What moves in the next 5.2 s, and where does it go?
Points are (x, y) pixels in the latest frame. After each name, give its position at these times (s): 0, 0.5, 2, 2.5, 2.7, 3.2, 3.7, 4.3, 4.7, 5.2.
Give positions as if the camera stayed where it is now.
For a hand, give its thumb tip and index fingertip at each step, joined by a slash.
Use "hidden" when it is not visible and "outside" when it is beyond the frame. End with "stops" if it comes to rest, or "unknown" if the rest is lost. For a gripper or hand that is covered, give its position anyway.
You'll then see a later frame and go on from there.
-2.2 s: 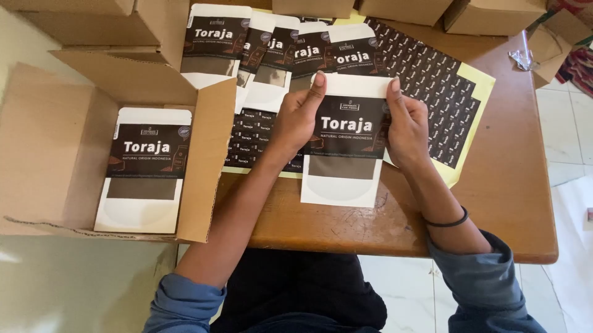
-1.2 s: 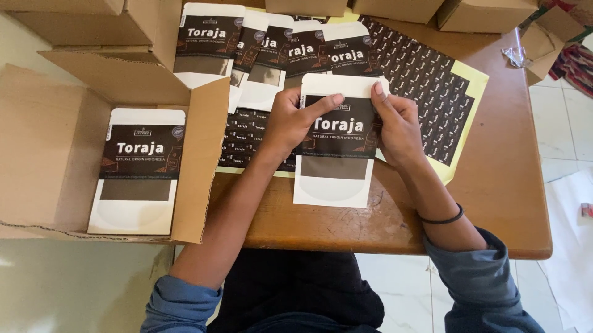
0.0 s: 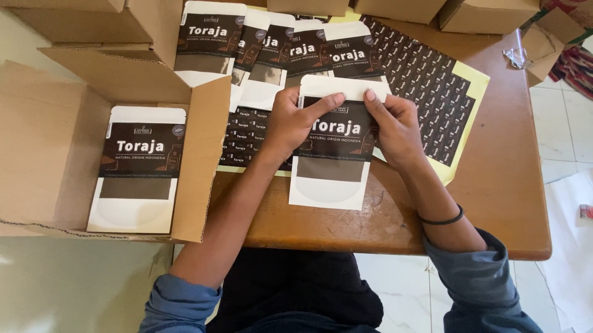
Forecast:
white Toraja coffee pouch: (335, 141) (343, 135) (339, 129) (343, 120) (340, 119) (341, 113) (347, 105) (349, 91) (347, 80) (350, 76)
left hand: (344, 96)/(336, 101) (323, 78)/(316, 117) (347, 98)/(331, 99) (330, 92)/(323, 105) (345, 99)/(336, 104) (351, 108)/(342, 105) (351, 110)/(341, 108) (354, 104)/(338, 109) (353, 105)/(344, 103) (329, 103)/(326, 111)
right hand: (358, 85)/(351, 113) (382, 81)/(368, 104) (372, 82)/(360, 101) (349, 98)/(354, 103) (351, 96)/(355, 99) (344, 104)/(352, 99) (344, 105)/(354, 98) (347, 102)/(355, 100) (346, 103)/(354, 99) (352, 95)/(356, 94)

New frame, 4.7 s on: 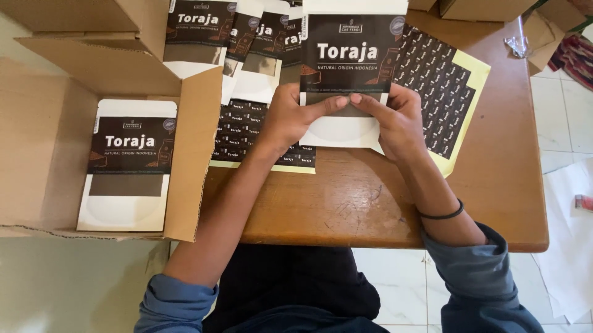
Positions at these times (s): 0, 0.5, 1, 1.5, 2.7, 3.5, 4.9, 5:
white Toraja coffee pouch: (347, 71) (350, 66) (346, 61) (346, 61) (349, 46) (346, 39) (338, 40) (337, 38)
left hand: (353, 97)/(344, 96) (327, 95)/(324, 104) (349, 87)/(334, 85) (346, 82)/(331, 84) (311, 75)/(317, 99) (313, 73)/(320, 82) (322, 85)/(319, 91) (316, 80)/(318, 90)
right hand: (346, 95)/(354, 91) (352, 87)/(356, 86) (354, 77)/(353, 87) (350, 83)/(355, 92) (376, 82)/(367, 95) (366, 84)/(364, 78) (354, 99)/(360, 78) (360, 95)/(361, 78)

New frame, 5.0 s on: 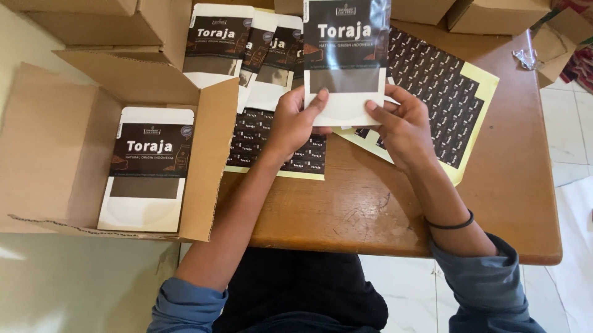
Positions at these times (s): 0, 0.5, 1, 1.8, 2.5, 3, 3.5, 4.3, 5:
white Toraja coffee pouch: (346, 51) (343, 46) (348, 37) (367, 76) (361, 71) (350, 85) (349, 107) (348, 136) (347, 151)
left hand: (325, 90)/(326, 100) (340, 104)/(330, 89) (315, 85)/(318, 69) (361, 118)/(355, 116) (353, 125)/(341, 100) (336, 115)/(328, 112) (348, 118)/(334, 111) (350, 118)/(338, 114) (354, 106)/(335, 122)
right hand: (367, 105)/(368, 88) (362, 110)/(367, 86) (390, 90)/(373, 84) (374, 108)/(365, 76) (368, 95)/(370, 82) (348, 112)/(358, 94) (350, 115)/(359, 105) (353, 115)/(364, 115) (352, 108)/(363, 110)

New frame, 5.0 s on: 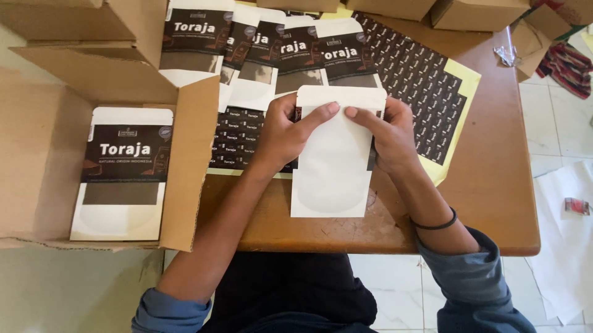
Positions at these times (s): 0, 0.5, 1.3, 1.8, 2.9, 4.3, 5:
left hand: (342, 105)/(323, 122) (340, 112)/(331, 121) (334, 102)/(325, 101) (325, 94)/(319, 89) (306, 80)/(301, 122) (337, 109)/(325, 122) (334, 99)/(321, 109)
right hand: (339, 107)/(350, 108) (340, 108)/(349, 112) (352, 103)/(357, 107) (369, 94)/(372, 96) (391, 90)/(374, 118) (339, 106)/(347, 116) (345, 106)/(350, 104)

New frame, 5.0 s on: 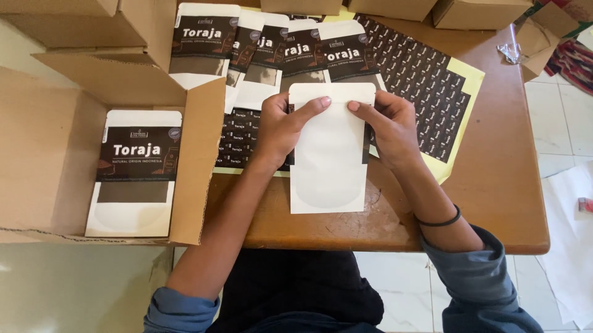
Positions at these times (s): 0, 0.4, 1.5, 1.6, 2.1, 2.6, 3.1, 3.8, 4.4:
white Toraja coffee pouch: (330, 147) (333, 147) (338, 147) (338, 147) (341, 148) (340, 155) (336, 156) (336, 149) (337, 144)
left hand: (335, 99)/(323, 108) (332, 102)/(319, 110) (311, 87)/(306, 120) (310, 85)/(304, 121) (312, 89)/(308, 128) (327, 97)/(306, 136) (340, 117)/(325, 121) (343, 107)/(331, 102) (317, 95)/(316, 107)
right hand: (347, 106)/(351, 104) (347, 99)/(355, 106) (379, 93)/(369, 121) (378, 92)/(369, 120) (369, 87)/(359, 117) (345, 101)/(352, 120) (340, 111)/(353, 119) (350, 104)/(356, 105) (369, 97)/(368, 102)

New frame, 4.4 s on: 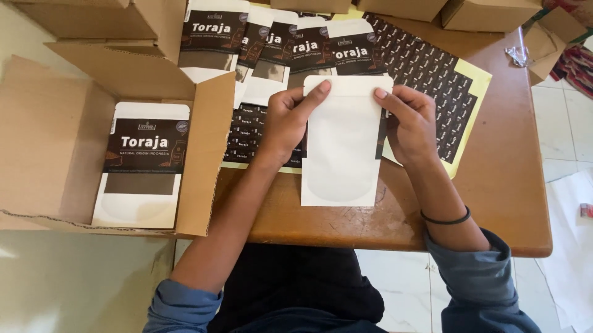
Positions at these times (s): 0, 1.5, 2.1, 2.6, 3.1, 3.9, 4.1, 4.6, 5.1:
left hand: (326, 91)/(323, 104) (314, 76)/(302, 117) (313, 75)/(298, 116) (314, 75)/(300, 117) (314, 77)/(305, 117) (318, 80)/(307, 119) (321, 82)/(308, 122) (331, 92)/(313, 126) (347, 103)/(331, 115)
right hand: (376, 95)/(376, 100) (391, 84)/(387, 124) (389, 86)/(378, 121) (388, 85)/(375, 118) (388, 88)/(375, 120) (386, 85)/(372, 114) (390, 91)/(381, 121) (373, 91)/(369, 117) (345, 99)/(353, 111)

